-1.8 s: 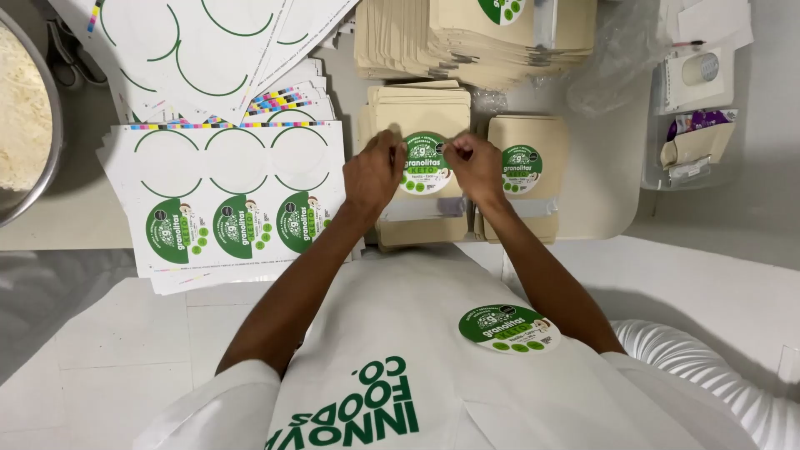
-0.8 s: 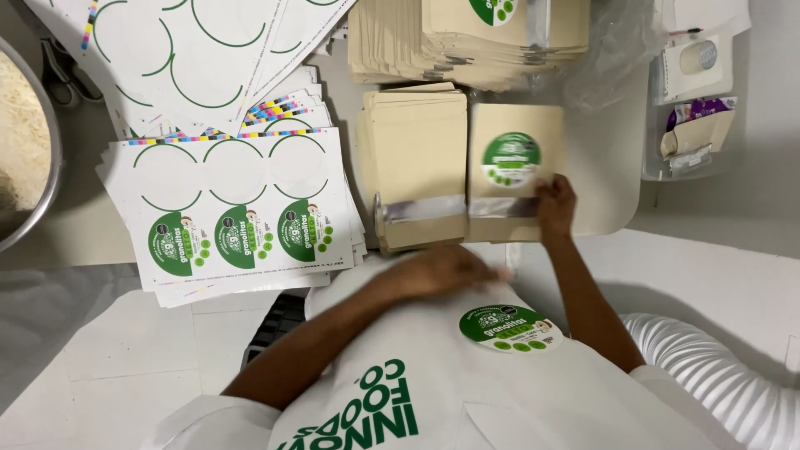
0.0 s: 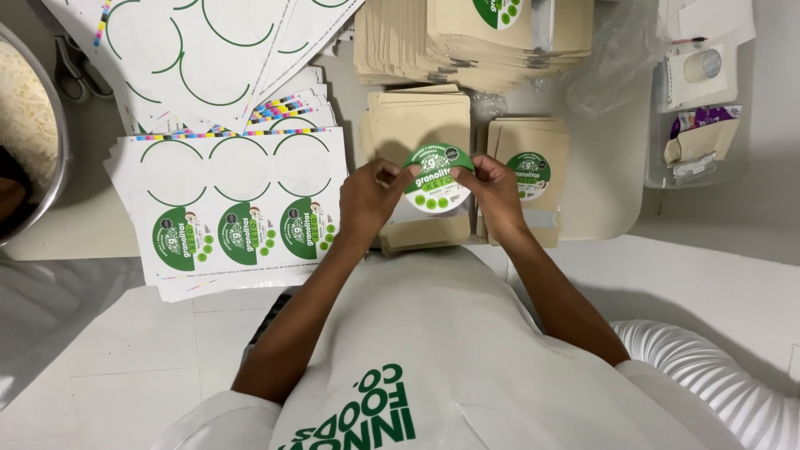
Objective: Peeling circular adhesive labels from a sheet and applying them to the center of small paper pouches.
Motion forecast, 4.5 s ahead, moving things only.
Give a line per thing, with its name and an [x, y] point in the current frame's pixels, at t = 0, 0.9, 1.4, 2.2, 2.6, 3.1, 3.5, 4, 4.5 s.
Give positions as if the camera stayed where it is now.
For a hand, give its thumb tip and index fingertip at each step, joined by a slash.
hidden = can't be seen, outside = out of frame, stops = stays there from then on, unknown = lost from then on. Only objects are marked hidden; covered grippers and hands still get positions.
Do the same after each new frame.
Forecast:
kraft paper pouch: [422, 169] [422, 169] [474, 165] [524, 179] stops
round green label: [438, 177] [425, 158] [473, 152] [524, 160] stops
round green label: [308, 229] [308, 229] [308, 229] [332, 197] [351, 185] [301, 168] [483, 308] stops
round green label: [246, 234] [246, 234] [246, 234] [295, 223] [309, 214] [345, 199] [379, 188] [348, 170] [386, 319]
round green label: [182, 239] [182, 239] [182, 239] [236, 252] [249, 245] [296, 230] [330, 235] [327, 241] [347, 219]
white label sheet: [240, 202] [240, 202] [240, 202] [274, 197] [287, 186] [325, 139] [362, 163] [383, 139] [364, 152]
left hand: [416, 168]/[400, 176] [393, 134]/[392, 109] [381, 197]/[382, 167] [358, 220]/[349, 206] [372, 219]/[364, 201] [268, 174]/[274, 169] [430, 270]/[427, 237] [301, 190]/[308, 187] [358, 246]/[343, 223]
right hand: [448, 171]/[452, 172] [406, 188]/[396, 158] [511, 166]/[517, 158] [361, 213]/[352, 201] [379, 212]/[370, 200] [443, 176]/[439, 167] [406, 181]/[415, 171] [409, 195]/[404, 165] [374, 201]/[375, 181]

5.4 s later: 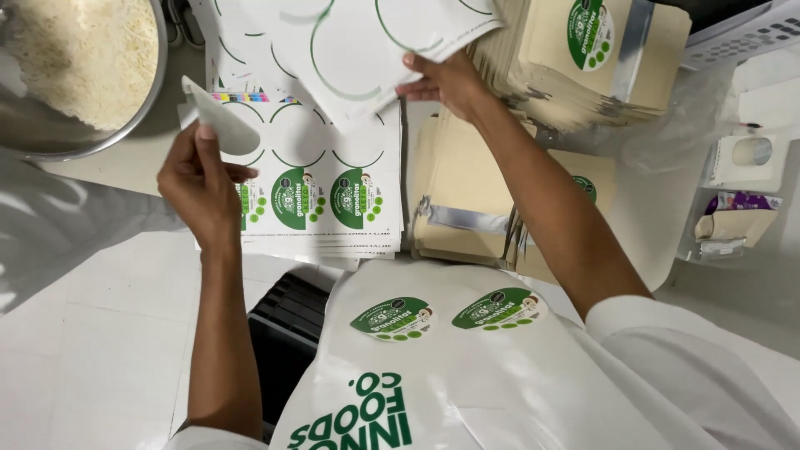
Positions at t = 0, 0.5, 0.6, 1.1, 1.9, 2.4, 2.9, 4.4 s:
kraft paper pouch: [465, 188] [465, 188] [465, 188] [465, 188] [465, 188] [481, 199] [572, 201] [572, 201]
round green label: [391, 319] [391, 319] [391, 319] [391, 319] [391, 319] [391, 319] [411, 315] [481, 166]
round green label: [222, 121] [437, 174] [462, 191] [483, 176] [475, 182] [475, 187] [571, 189] [571, 189]
white label sheet: [381, 37] [332, 16] stops
left hand: [201, 125]/[221, 120] [428, 200]/[393, 136] [446, 176]/[423, 166] [474, 161]/[464, 162] [463, 146]/[472, 118] [468, 144]/[470, 126] [449, 290]/[445, 295] [463, 129]/[466, 100]
right hand: [404, 59]/[408, 61] [456, 158]/[460, 163] [479, 176]/[479, 182] [507, 167]/[510, 172] [480, 199]/[500, 164] [492, 221]/[535, 175] [587, 224]/[613, 215] [457, 203]/[459, 172]

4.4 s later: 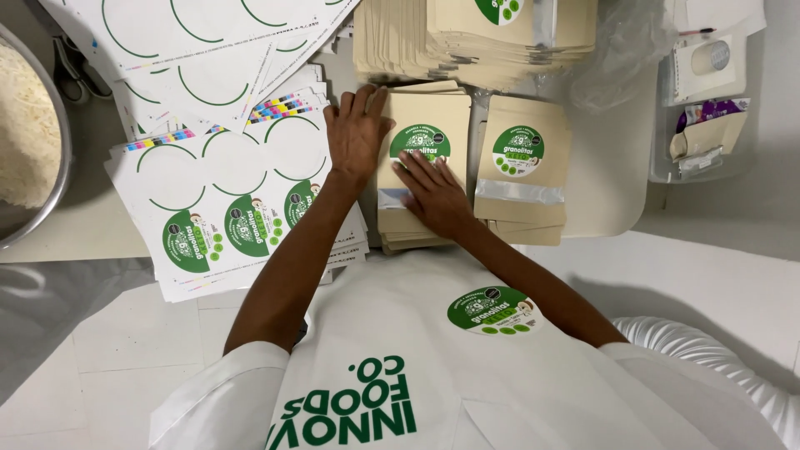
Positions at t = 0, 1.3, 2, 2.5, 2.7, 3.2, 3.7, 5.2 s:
kraft paper pouch: hidden [423, 162] [423, 162] [476, 162] [531, 173] [529, 181] stops
round green label: [494, 311] [431, 160] [423, 148] [475, 150] [531, 162] stops
round green label: [420, 151] [531, 165] [531, 165] [531, 165] hidden hidden hidden hidden
round green label: [305, 207] [305, 207] [305, 207] [305, 207] [305, 207] [358, 203] [335, 177] [493, 327]
round green label: [254, 225] [254, 225] [254, 225] [254, 225] [254, 225] [315, 241] [333, 230] [384, 321]
round green label: [192, 240] [192, 240] [192, 240] [192, 240] [192, 240] [267, 267] hidden [348, 198]
white label sheet: [242, 195] [242, 195] [242, 195] [242, 195] [242, 195] [303, 209] [335, 161] [405, 115]
left hand: [389, 120]/[383, 90] [410, 157]/[399, 165] [388, 123]/[386, 96] [379, 194]/[371, 160] [348, 254]/[342, 213] [387, 237]/[377, 219] [285, 198]/[288, 196] [362, 238]/[353, 221]
right hand: [402, 196]/[395, 165] [448, 155]/[454, 154] [405, 174]/[395, 150] [505, 173]/[512, 167] [560, 185]/[576, 175] [391, 220]/[377, 212] [433, 208]/[425, 193] [377, 219]/[375, 190]

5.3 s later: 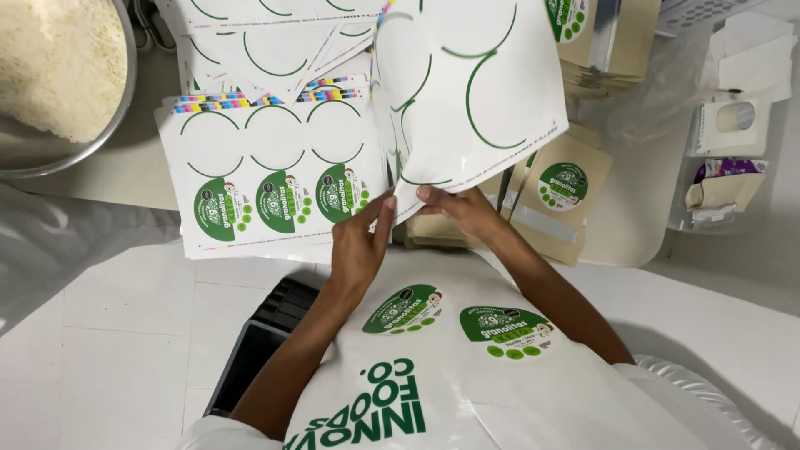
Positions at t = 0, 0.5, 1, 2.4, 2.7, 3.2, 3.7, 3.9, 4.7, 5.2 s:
kraft paper pouch: [450, 219] [450, 219] [450, 219] [477, 173] [559, 186] [575, 188] [575, 188] [575, 188] hidden hidden
kraft paper pouch: hidden hidden hidden hidden [475, 162] [475, 162] [475, 162] [475, 162] [552, 179] [575, 187]
round green label: [506, 331] [506, 331] [506, 331] [506, 331] [506, 331] [506, 331] [506, 331] [506, 331] [506, 331] [520, 302]
round green label: [404, 310] [404, 310] [404, 310] [404, 310] [408, 305] [457, 194] [467, 161] [466, 160] [551, 169] [575, 177]
round green label: [394, 169] [198, 120] [399, 159] [477, 163] [562, 177] [575, 176] [575, 176] [575, 176] hidden hidden
white label sheet: [469, 100] [343, 43] [289, 25] stops
left hand: [395, 203]/[397, 190] [157, 132]/[191, 153] [389, 200]/[358, 130] [455, 124]/[455, 114] [450, 280]/[446, 276] [482, 167]/[475, 136] [459, 145]/[447, 147] [450, 141]/[438, 127] [528, 252]/[518, 256] [535, 253]/[537, 246]
right hand: [419, 192]/[416, 163] [373, 72]/[374, 64] [419, 149]/[424, 151] [491, 186]/[514, 172] [582, 201]/[591, 194] [483, 177]/[483, 176] [490, 157]/[496, 158] [493, 157]/[511, 159] [571, 199]/[580, 189] [562, 179]/[570, 179]

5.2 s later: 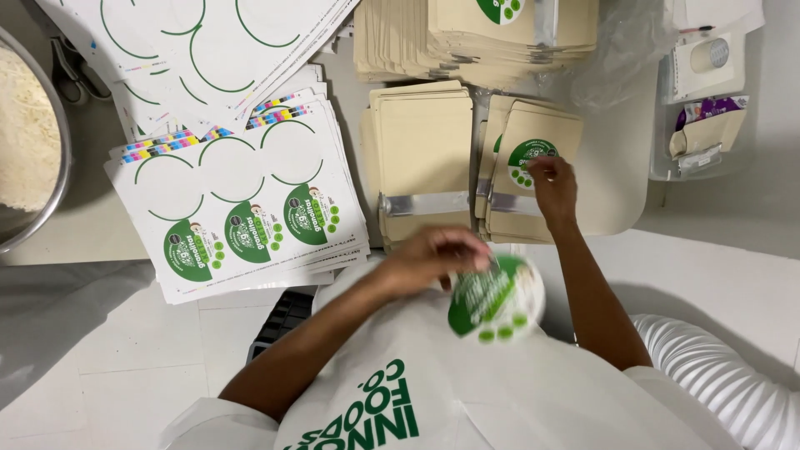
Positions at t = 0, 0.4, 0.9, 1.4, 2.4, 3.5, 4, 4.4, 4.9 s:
round green label: [495, 299] [431, 179] [426, 159] [424, 159] [528, 155] stops
round green label: [311, 214] [311, 214] [311, 214] [311, 214] [311, 214] [353, 192] [514, 326] stops
round green label: [254, 231] [254, 231] [254, 231] [254, 231] [254, 231] [340, 193] [363, 196] [336, 239] [386, 336]
round green label: [194, 249] [194, 249] [194, 249] [194, 249] [194, 249] [279, 244] [308, 261] [358, 244] [366, 211]
white label sheet: [241, 202] [241, 202] [241, 202] [241, 202] [241, 202] [330, 159] [357, 172] [391, 150] [411, 107]
left hand: [485, 264]/[490, 253] [429, 160]/[398, 131] [406, 148]/[398, 153] [380, 123]/[383, 104] [342, 267]/[341, 249] [314, 259]/[314, 268] [357, 242]/[358, 227] [289, 304]/[268, 323] [375, 250]/[371, 240]
right hand: [524, 163]/[533, 161] [449, 168]/[454, 169] [446, 150]/[453, 153] [413, 211]/[406, 184] [394, 204]/[390, 207] [424, 193]/[418, 188] [376, 223]/[373, 215] [462, 205]/[450, 186] [398, 233]/[382, 208]

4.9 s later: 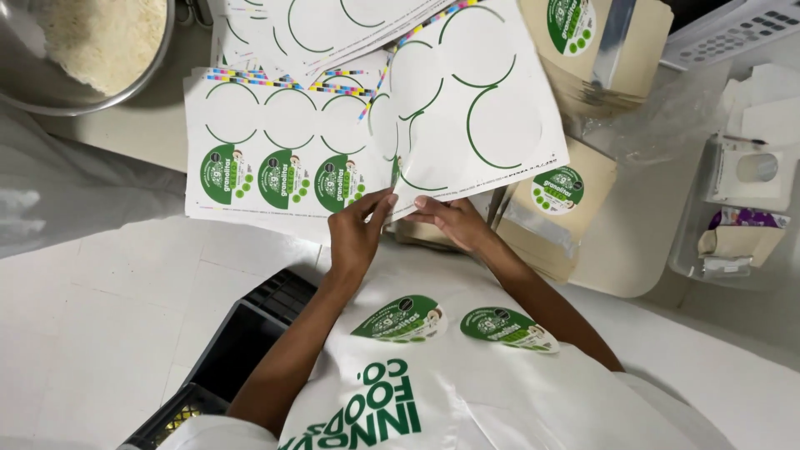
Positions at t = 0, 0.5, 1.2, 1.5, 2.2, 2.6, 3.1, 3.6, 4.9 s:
kraft paper pouch: [450, 225] [450, 225] [450, 225] [450, 225] [450, 225] [535, 183] [557, 188] [557, 188] hidden
round green label: [508, 329] [508, 329] [508, 329] [508, 329] [508, 329] [508, 329] [508, 329] [508, 329] [502, 288]
round green label: [400, 320] [400, 320] [400, 320] [400, 320] [400, 320] [400, 320] [450, 184] [467, 149] [557, 194]
round green label: [395, 172] [206, 90] [418, 169] [458, 152] [462, 143] [536, 178] [557, 177] [557, 177] hidden
white label sheet: [462, 106] [342, 30] [345, 21] stops
left hand: [393, 200]/[392, 192] [170, 98]/[176, 96] [397, 157]/[385, 149] [439, 139]/[427, 145] [431, 107]/[442, 87] [422, 238]/[420, 238] [455, 176]/[468, 129] [452, 133]/[439, 136] [505, 245]/[511, 238]
right hand: [417, 203]/[410, 178] [377, 71]/[380, 62] [445, 170]/[447, 176] [479, 157]/[482, 162] [438, 200]/[441, 171] [559, 202]/[567, 193] [461, 176]/[467, 177] [481, 149]/[486, 154] [579, 214]/[599, 213]

